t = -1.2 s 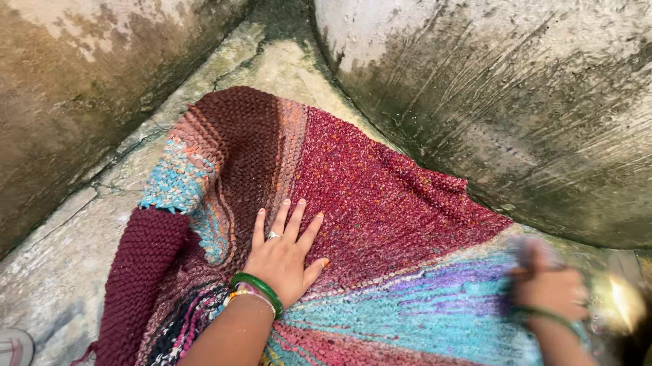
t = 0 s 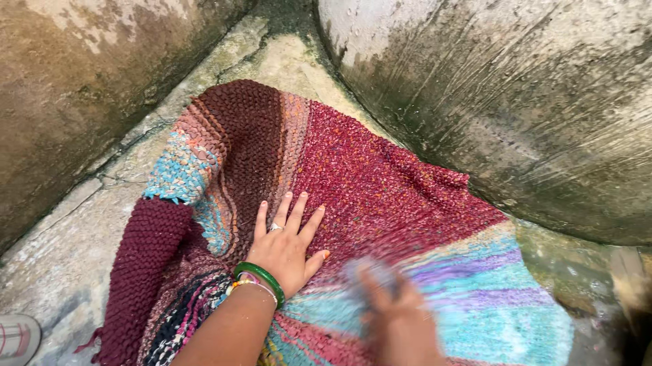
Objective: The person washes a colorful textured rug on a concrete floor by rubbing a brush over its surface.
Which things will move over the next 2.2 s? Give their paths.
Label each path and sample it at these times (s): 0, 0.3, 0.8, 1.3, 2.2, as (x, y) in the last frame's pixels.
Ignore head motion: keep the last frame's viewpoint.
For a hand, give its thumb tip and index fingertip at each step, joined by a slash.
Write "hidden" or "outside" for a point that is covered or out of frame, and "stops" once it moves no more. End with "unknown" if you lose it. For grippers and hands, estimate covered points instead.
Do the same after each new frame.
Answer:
small gray scrub brush: (370, 279) (504, 250) (475, 238) (366, 269) (457, 228)
right hand: (379, 309)/(369, 265) (477, 258)/(499, 233) (465, 261)/(472, 228) (370, 292)/(370, 249) (435, 244)/(451, 211)

